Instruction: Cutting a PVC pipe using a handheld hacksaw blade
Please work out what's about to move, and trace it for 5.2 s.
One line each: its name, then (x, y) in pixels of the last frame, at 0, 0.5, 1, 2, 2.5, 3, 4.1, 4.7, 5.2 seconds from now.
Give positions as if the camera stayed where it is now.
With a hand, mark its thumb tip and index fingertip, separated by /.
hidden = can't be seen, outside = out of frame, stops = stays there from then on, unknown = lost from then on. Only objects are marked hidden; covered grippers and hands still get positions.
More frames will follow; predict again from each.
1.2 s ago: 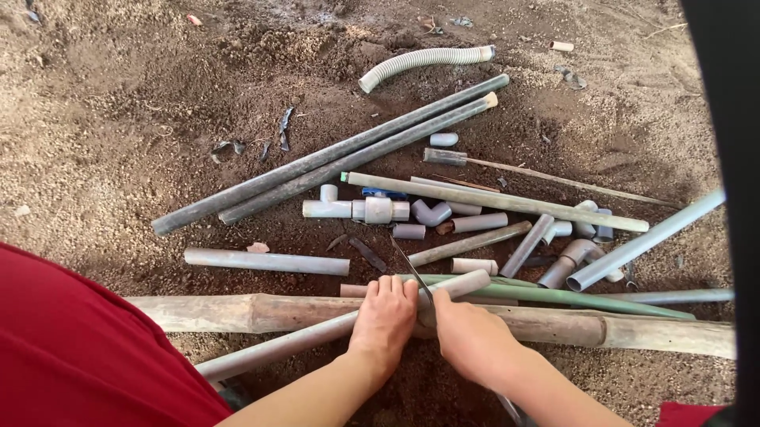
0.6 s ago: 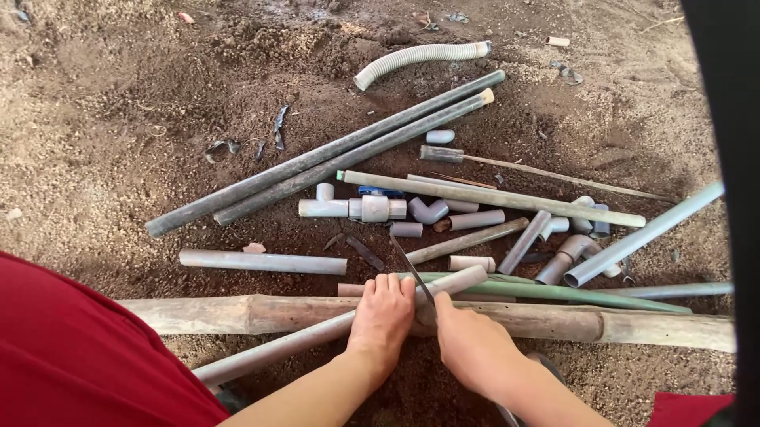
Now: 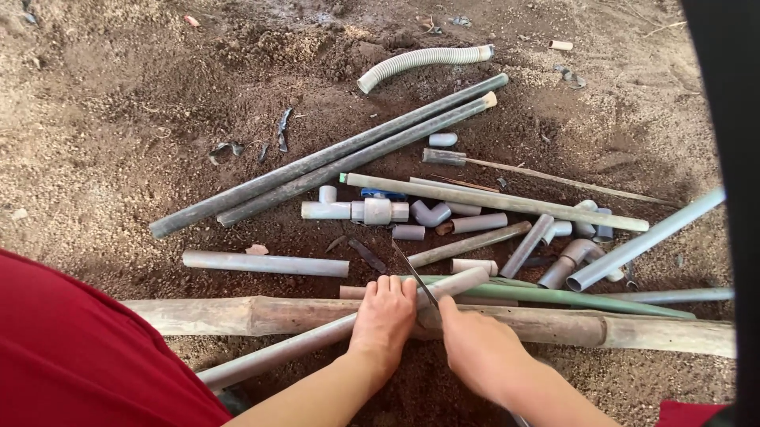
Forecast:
hacksaw blade: (427, 293) (425, 289) (428, 292) (435, 301) (436, 305) (441, 309) (448, 316) (449, 315) (452, 322)
right hand: (454, 335)/(457, 326) (449, 328)/(452, 318) (455, 331)/(456, 322) (459, 340)/(467, 338) (461, 348)/(470, 343) (467, 356)/(478, 348) (473, 367)/(485, 360) stops

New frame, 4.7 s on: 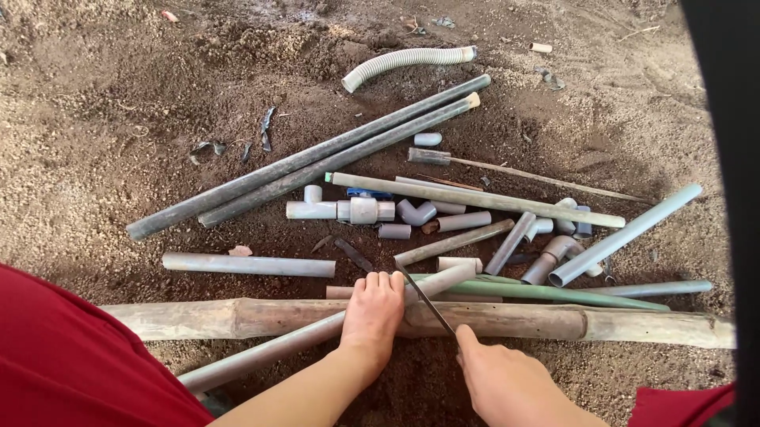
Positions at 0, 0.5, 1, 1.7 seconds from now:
long light gray PVC pipe: (328, 327) (332, 334) (323, 331) (293, 313)
hacksaw blade: (436, 312) (438, 319) (460, 217) (477, 205)
left hand: (377, 311)/(388, 288) (385, 296)/(386, 282) (374, 310)/(388, 288) (397, 283)/(371, 264)
right hand: (462, 359)/(474, 356) (457, 359)/(471, 351) (474, 305)/(473, 281) (492, 277)/(494, 288)

